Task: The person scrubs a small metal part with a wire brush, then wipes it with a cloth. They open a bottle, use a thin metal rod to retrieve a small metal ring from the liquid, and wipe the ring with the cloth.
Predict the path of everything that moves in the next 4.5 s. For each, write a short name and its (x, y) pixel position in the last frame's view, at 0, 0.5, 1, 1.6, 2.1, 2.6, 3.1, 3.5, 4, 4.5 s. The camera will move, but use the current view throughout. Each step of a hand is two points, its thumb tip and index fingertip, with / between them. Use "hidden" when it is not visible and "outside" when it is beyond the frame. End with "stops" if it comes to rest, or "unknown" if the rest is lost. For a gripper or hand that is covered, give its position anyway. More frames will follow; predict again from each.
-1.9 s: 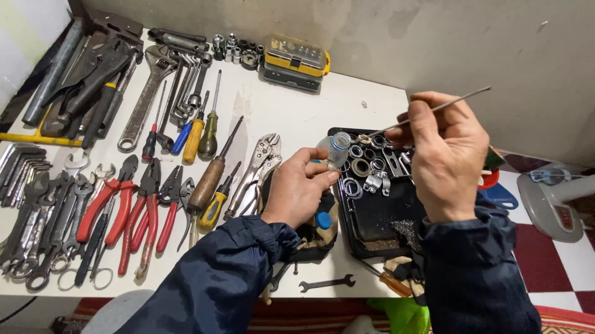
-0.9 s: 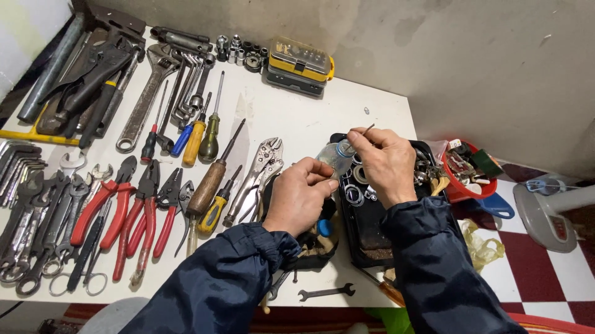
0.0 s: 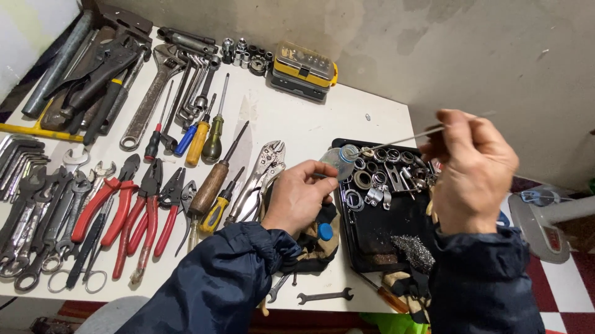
thin metal rod: (430, 132) (426, 162) (383, 202) (374, 204) (354, 212) (349, 216) (373, 209) (372, 198) (359, 207) (375, 177)
left hand: (332, 186)/(337, 179) (347, 204)/(350, 200) (303, 219)/(303, 206) (297, 213)/(296, 218) (302, 216)/(298, 231) (306, 217)/(298, 233) (303, 218)/(299, 218) (348, 206)/(341, 203) (342, 194)/(347, 197) (341, 192)/(340, 187)
right hand: (452, 116)/(441, 117) (479, 152)/(459, 151) (419, 186)/(404, 184) (402, 193)/(391, 192) (371, 204)/(364, 201) (362, 207)/(356, 206) (402, 195)/(394, 205) (416, 194)/(400, 195) (386, 209)/(386, 188) (382, 189)/(377, 179)

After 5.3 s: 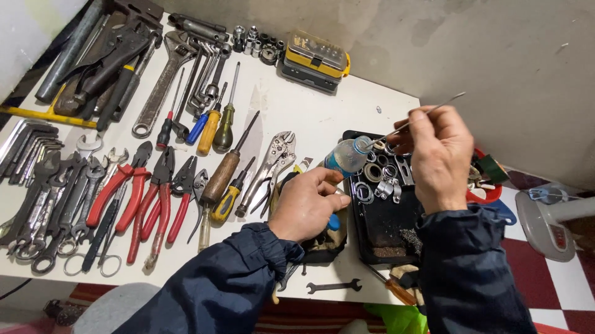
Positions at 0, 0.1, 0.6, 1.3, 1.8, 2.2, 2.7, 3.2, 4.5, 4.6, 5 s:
thin metal rod: (416, 117) (388, 132) (365, 143) (387, 136) (421, 137) (434, 143) (438, 170) (430, 178) (405, 204) (406, 205) (414, 211)
left hand: (345, 202)/(341, 182) (345, 199)/(340, 179) (326, 185)/(325, 167) (336, 190)/(329, 164) (333, 183)/(331, 170) (329, 179)/(331, 171) (335, 179)/(340, 168) (334, 180)/(339, 167) (336, 176)/(336, 168) stops
right hand: (419, 112)/(415, 112) (403, 120)/(396, 123) (364, 142)/(364, 134) (404, 119)/(403, 116) (469, 124)/(459, 121) (494, 139)/(480, 135) (517, 167)/(494, 163) (502, 175)/(484, 171) (444, 244)/(452, 226) (441, 246)/(450, 227) (449, 250)/(457, 230)

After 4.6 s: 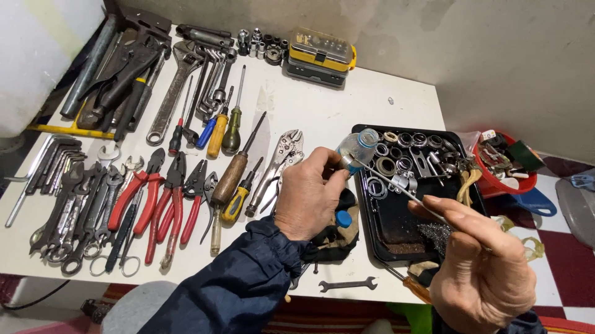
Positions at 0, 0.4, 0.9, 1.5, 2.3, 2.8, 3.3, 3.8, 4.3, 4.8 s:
thin metal rod: (411, 196) (421, 202) (412, 207) (408, 208) (419, 200) (432, 195) (450, 199) (455, 166) (410, 131) (381, 138)
small shiny metal clamp ring: (347, 161) (346, 160) (345, 160) (347, 163) (351, 165) (354, 166) (349, 164) (353, 174) (352, 178) (346, 171)
left hand: (342, 172)/(342, 166) (344, 174)/(342, 168) (344, 174)/(340, 168) (346, 176)/(343, 173) (348, 178)/(350, 173) (352, 179)/(352, 173) (354, 176)/(350, 176) (342, 168)/(358, 168) (344, 173)/(361, 169) (339, 165)/(355, 164)
right hand: (450, 238)/(459, 217) (460, 242)/(469, 220) (448, 240)/(450, 231) (445, 242)/(447, 232) (469, 238)/(476, 224) (500, 233)/(498, 218) (520, 224)/(514, 213) (509, 179)/(503, 171) (431, 120)/(425, 109) (390, 124)/(382, 122)

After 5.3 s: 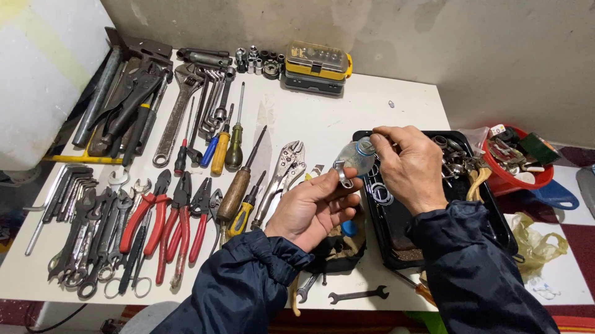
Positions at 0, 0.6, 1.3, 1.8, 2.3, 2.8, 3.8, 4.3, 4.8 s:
thin metal rod: (372, 146) (371, 145) (395, 138) (452, 157) (443, 177) (444, 181) (441, 179) (453, 181) (446, 182)
small shiny metal clamp ring: (343, 174) (345, 177) (344, 177) (344, 172) (350, 176) (350, 175) (351, 177) (353, 179) (354, 184)
left hand: (332, 170)/(351, 171) (332, 170)/(347, 171) (331, 172)/(347, 172) (338, 172)/(349, 167) (342, 176)/(354, 166) stops
right hand: (377, 136)/(372, 131) (377, 132)/(374, 131) (416, 115)/(404, 120) (573, 139)/(532, 142) (542, 160)/(512, 160) (551, 164)/(520, 161) (564, 165)/(524, 162) (582, 180)/(544, 167) (563, 179)/(532, 167)

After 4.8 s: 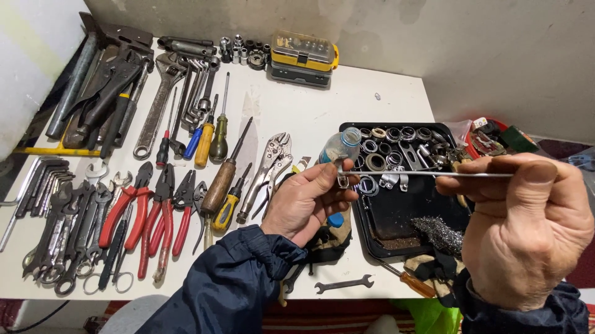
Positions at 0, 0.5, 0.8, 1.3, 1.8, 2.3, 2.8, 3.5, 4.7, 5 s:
thin metal rod: (431, 173) (439, 172) (446, 170) (442, 174) (432, 182) (442, 163) (404, 127) hidden (408, 68) (404, 66)
clear plastic bottle with blue label: (337, 151) (337, 151) (337, 151) (337, 151) (337, 151) (337, 151) (337, 151) (345, 150) (385, 96) (381, 93)
small shiny metal clamp ring: (341, 175) (344, 179) (347, 180) (347, 171) (345, 172) (338, 164) (338, 163) (332, 154) (325, 155) (319, 148)
left hand: (331, 166)/(350, 163) (332, 169)/(348, 171) (337, 173)/(350, 170) (349, 181)/(345, 167) (347, 183)/(344, 168) (340, 176)/(337, 164) (338, 174)/(337, 163) (334, 164)/(331, 158) (325, 164)/(330, 159) (320, 156)/(322, 148)
right hand: (543, 170)/(514, 158) (558, 172)/(524, 159) (573, 172)/(530, 161) (566, 177)/(525, 166) (551, 197)/(517, 176) (537, 168)/(516, 159) (442, 104)/(426, 107) (348, 148)/(365, 130) (395, 76)/(408, 75) (398, 109)/(417, 92)

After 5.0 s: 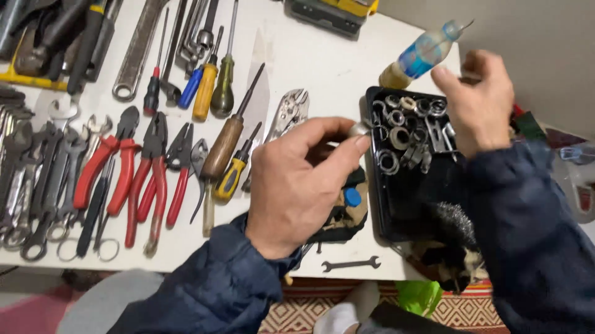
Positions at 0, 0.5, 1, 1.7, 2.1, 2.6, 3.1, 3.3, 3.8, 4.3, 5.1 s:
small shiny metal clamp ring: (359, 131) (372, 151) (379, 157) (368, 144) (370, 152) (387, 171) (380, 197) hidden hidden hidden hidden
blue bottle cap: (351, 197) (349, 196) (349, 200) (367, 152) (363, 156) (357, 163) (350, 171) stops
black and tan cloth: (340, 212) (340, 212) (340, 212) (340, 212) (340, 212) (351, 218) (383, 227) (384, 242) (380, 258) (379, 247) (376, 247)
left hand: (360, 145)/(361, 131) (370, 165)/(369, 152) (373, 173)/(371, 157) (365, 159)/(367, 146) (370, 167)/(368, 150) (386, 178)/(384, 163) (381, 203)/(377, 189) (376, 212)/(373, 204) (364, 214)/(361, 219) (369, 210)/(360, 213) (368, 217)/(371, 205)
right hand: (438, 76)/(466, 57) (349, 211)/(350, 184) (345, 210)/(344, 190) (360, 162)/(363, 145) (342, 152)/(339, 147) (352, 204)/(356, 200) (399, 208)/(397, 192) (382, 211)/(380, 194) (375, 218)/(373, 210) (388, 211)/(385, 197) (384, 217)/(383, 205)

